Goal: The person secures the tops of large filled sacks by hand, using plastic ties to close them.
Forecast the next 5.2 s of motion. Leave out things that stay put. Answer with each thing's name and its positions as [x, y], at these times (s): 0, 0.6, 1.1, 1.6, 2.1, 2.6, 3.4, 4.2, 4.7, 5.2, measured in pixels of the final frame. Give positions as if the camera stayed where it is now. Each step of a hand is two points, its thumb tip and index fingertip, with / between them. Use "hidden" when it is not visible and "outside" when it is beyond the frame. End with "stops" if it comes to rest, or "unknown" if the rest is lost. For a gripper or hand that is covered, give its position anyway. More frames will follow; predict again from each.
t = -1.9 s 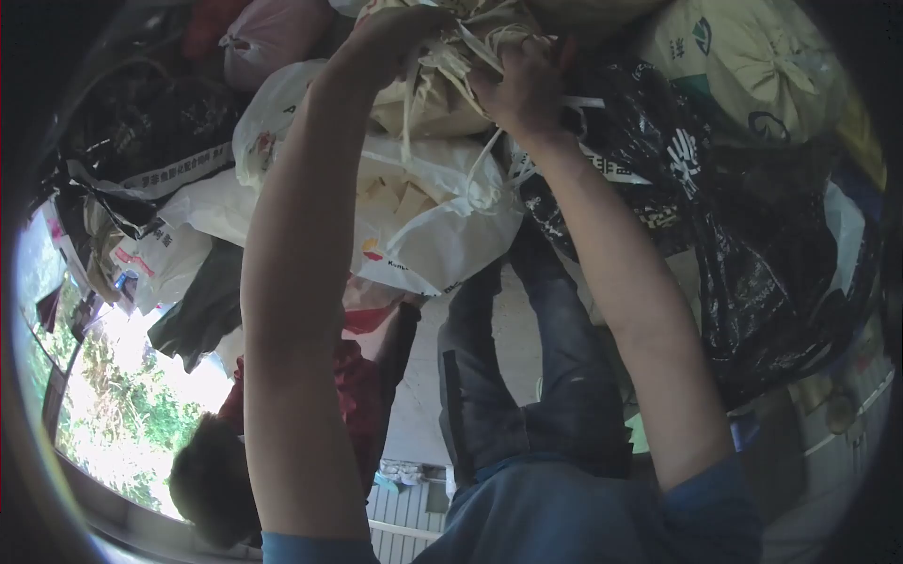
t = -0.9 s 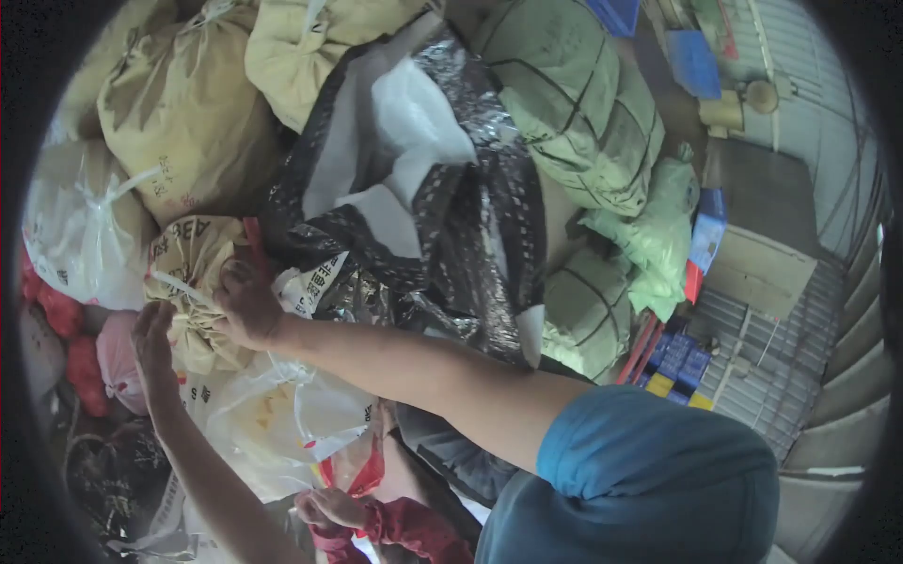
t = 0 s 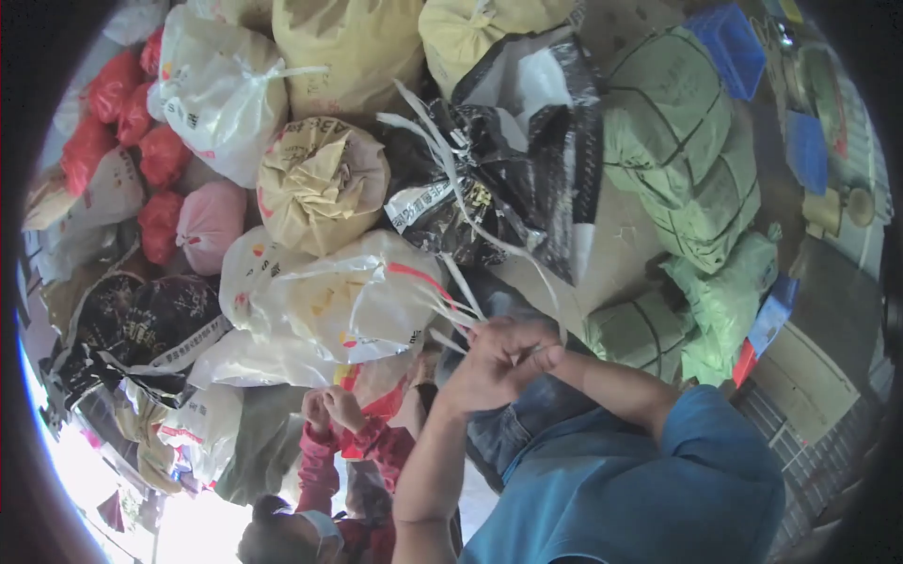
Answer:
bunch of white and red plastic ties: [466, 313] [585, 391] [638, 413] [688, 303] [718, 249] [727, 220] [701, 19] [741, 104] [723, 51] [699, 3]
left hand: [565, 349]/[558, 361] [573, 435]/[568, 433] [652, 423]/[649, 412] [691, 306]/[696, 300] [709, 285]/[696, 266] [733, 230]/[714, 226] [657, 55]/[623, 43] [680, 161]/[665, 161] [654, 194]/[633, 210] [647, 24]/[634, 37]
right hand: [506, 339]/[497, 337] [604, 373]/[591, 389] [621, 445]/[620, 453] [723, 327]/[699, 331] [725, 267]/[712, 292] [744, 176]/[758, 188] outside/[696, 12] [713, 99]/[722, 100] [702, 107]/[707, 96] outside/[690, 0]

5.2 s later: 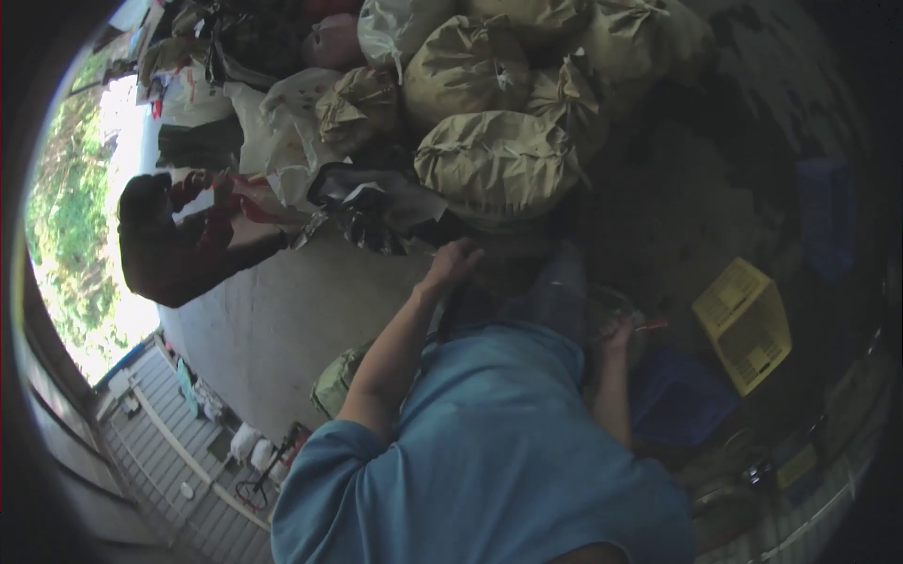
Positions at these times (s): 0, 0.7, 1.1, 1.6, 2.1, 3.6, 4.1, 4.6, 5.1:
bunch of white and red plastic ties: [628, 321] [577, 162] [515, 145] [427, 142] [442, 122] [460, 146] [463, 148] [465, 144] [463, 130]
left hand: [480, 247]/[476, 246] [450, 166]/[444, 151] [416, 135]/[422, 142] [412, 152]/[415, 148] [421, 153]/[422, 148] [433, 150]/[431, 157] [444, 156]/[434, 158] [438, 148]/[417, 133] [422, 146]/[421, 148]
right hand: [628, 314]/[624, 312] [566, 168]/[552, 186] [492, 151]/[484, 169] [419, 152]/[439, 143] [431, 138]/[438, 143] [443, 156]/[456, 158] [446, 157]/[462, 159] [445, 148]/[458, 156] [444, 141]/[453, 150]

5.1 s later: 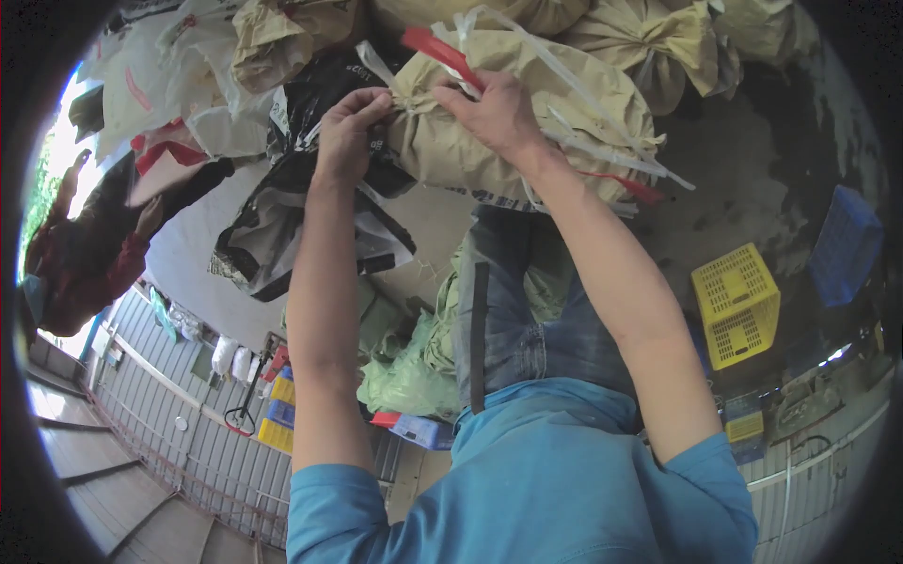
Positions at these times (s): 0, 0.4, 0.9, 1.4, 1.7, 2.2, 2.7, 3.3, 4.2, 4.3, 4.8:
bunch of white and red plastic ties: [473, 73] [435, 69] [441, 77] [442, 78] [443, 77] [449, 74] [443, 82] [451, 75] [470, 62] [463, 74] [428, 86]
large tan sack with folded top and printed side: [519, 116] [496, 124] [514, 124] [520, 122] [521, 120] [527, 115] [527, 116] [512, 120] [458, 130] stops
left hand: [390, 97]/[388, 98] [379, 106]/[379, 98] [394, 106]/[390, 104] [428, 105]/[394, 114] [443, 102]/[393, 90] [425, 93]/[398, 96] [404, 109]/[401, 120] [423, 94]/[395, 104] [406, 139]/[406, 136] [407, 148]/[409, 146] [465, 184]/[455, 155]
right hand: [434, 93]/[450, 109] [404, 104]/[429, 91] [408, 101]/[436, 90] [416, 98]/[443, 95] [433, 96]/[440, 95] [429, 85]/[448, 89] [418, 89]/[431, 83] [415, 86]/[441, 89] [435, 83]/[444, 78] [429, 79]/[461, 98] [409, 120]/[445, 109]

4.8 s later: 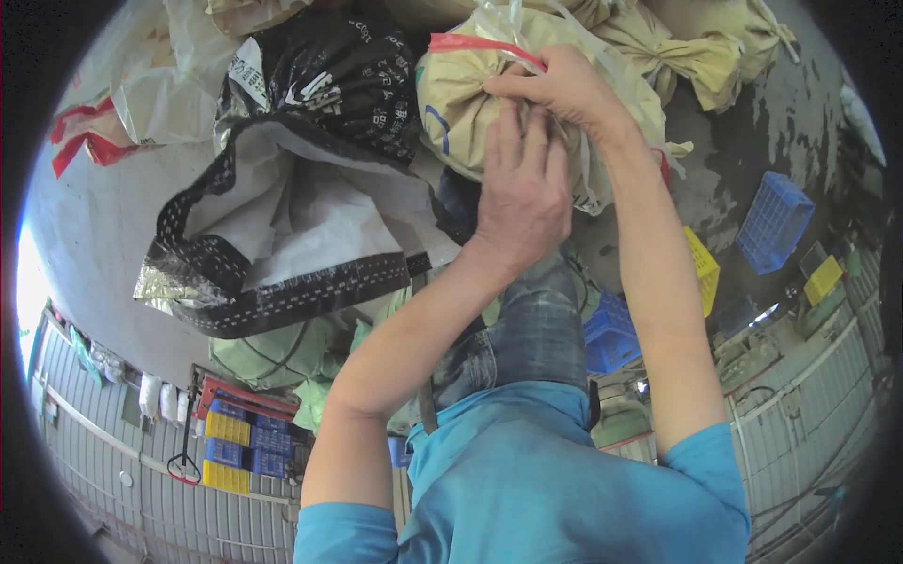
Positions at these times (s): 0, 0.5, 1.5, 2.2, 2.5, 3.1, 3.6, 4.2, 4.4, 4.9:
bunch of white and red plastic ties: [529, 54] [528, 55] [768, 220] [703, 148] [684, 162] [678, 171] [696, 176] [668, 172] [645, 179] [643, 170]
large tan sack with folded top and printed side: [539, 110] [549, 113] [652, 129] [626, 133] [623, 131] [610, 123] [622, 126] [609, 131] [595, 127] [594, 122]
left hand: [555, 171]/[546, 137] [489, 106]/[491, 91] [605, 105]/[629, 100] [691, 122]/[685, 119] [697, 120]/[704, 122] [670, 153]/[665, 148] [670, 146]/[667, 151] [671, 153]/[669, 151] [667, 153]/[664, 150] [663, 157]/[664, 150]
right hand: [486, 86]/[547, 84] [498, 84]/[521, 96] [768, 215]/[751, 207] [696, 145]/[683, 165] [672, 175]/[664, 174] [672, 177]/[674, 189] [694, 162]/[683, 186] [668, 174]/[657, 185] [641, 179]/[639, 184] [640, 176]/[633, 184]

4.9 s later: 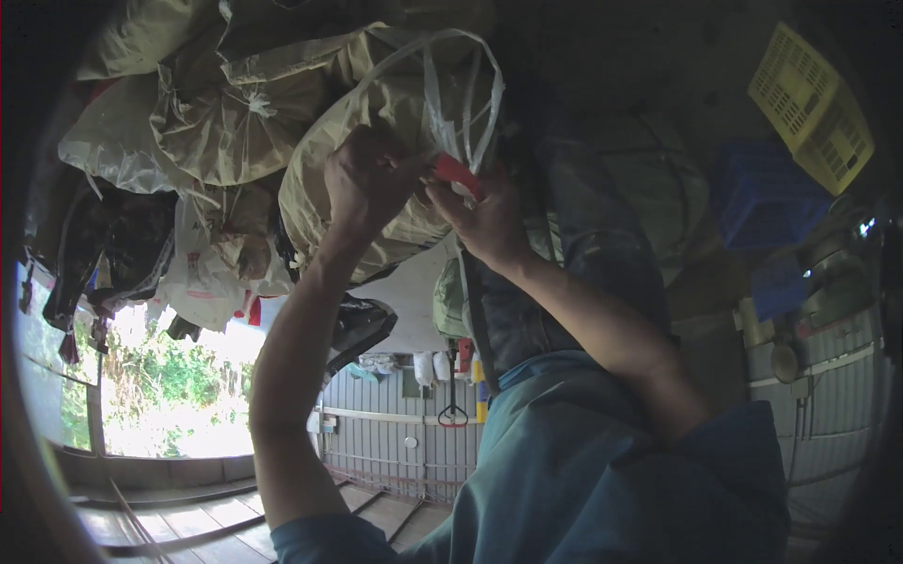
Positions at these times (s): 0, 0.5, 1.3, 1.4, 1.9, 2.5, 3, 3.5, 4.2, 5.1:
bunch of white and red plastic ties: [459, 152] [448, 148] [455, 153] [454, 156] [453, 160] [455, 159] [453, 146] [436, 155] [400, 166] [382, 182]
large tan sack with folded top and printed side: [381, 176] [376, 174] [376, 176] [374, 179] [368, 184] [371, 188] [367, 190] [366, 199] [347, 223] [348, 221]
left hand: [423, 159]/[407, 165] [391, 171]/[391, 169] [394, 160]/[385, 176] [386, 167]/[384, 172] [389, 132]/[376, 182] [306, 138]/[304, 145] [381, 147]/[382, 164] [400, 131]/[394, 127] [371, 162]/[374, 153] [379, 152]/[379, 147]
right hand: [433, 194]/[446, 196] [419, 188]/[439, 187] [418, 179]/[429, 181] [419, 180]/[435, 174] [415, 181]/[452, 195] [421, 199]/[441, 151] [422, 194]/[444, 159] [423, 190]/[433, 137] [393, 212]/[444, 211] [387, 217]/[417, 228]

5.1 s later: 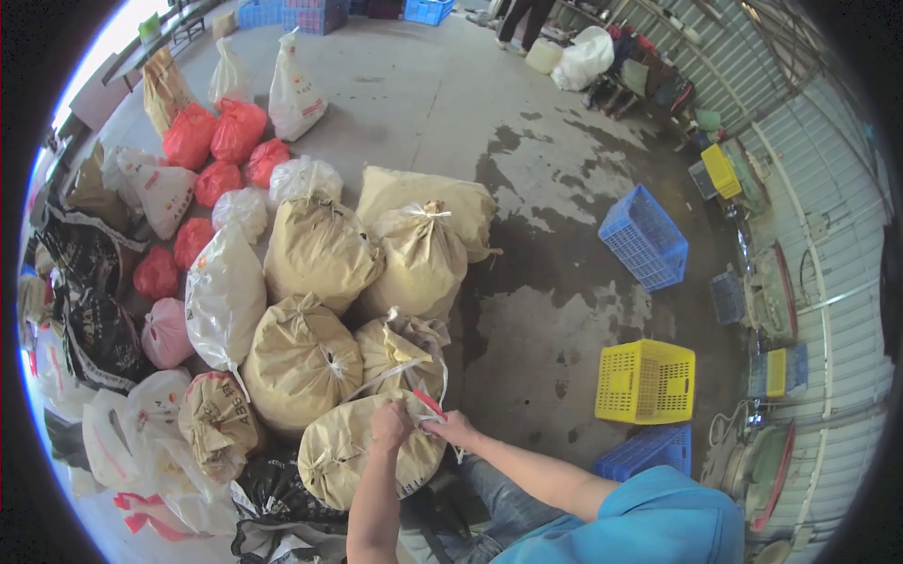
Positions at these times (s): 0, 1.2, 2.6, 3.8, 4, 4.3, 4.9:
bunch of white and red plastic ties: [427, 403] [478, 396] [433, 392] [474, 418] [458, 430] [431, 434] [420, 435]
left hand: [407, 413]/[403, 414] [419, 382]/[420, 394] [451, 451]/[447, 450] [402, 437]/[393, 438] [390, 454]/[368, 457] [309, 457]/[314, 471] [343, 483]/[345, 483]
right hand: [422, 422]/[432, 435] [476, 402]/[472, 420] [429, 413]/[437, 417] [466, 429]/[462, 434] [449, 448]/[448, 454] [414, 451]/[424, 466] [409, 440]/[414, 454]

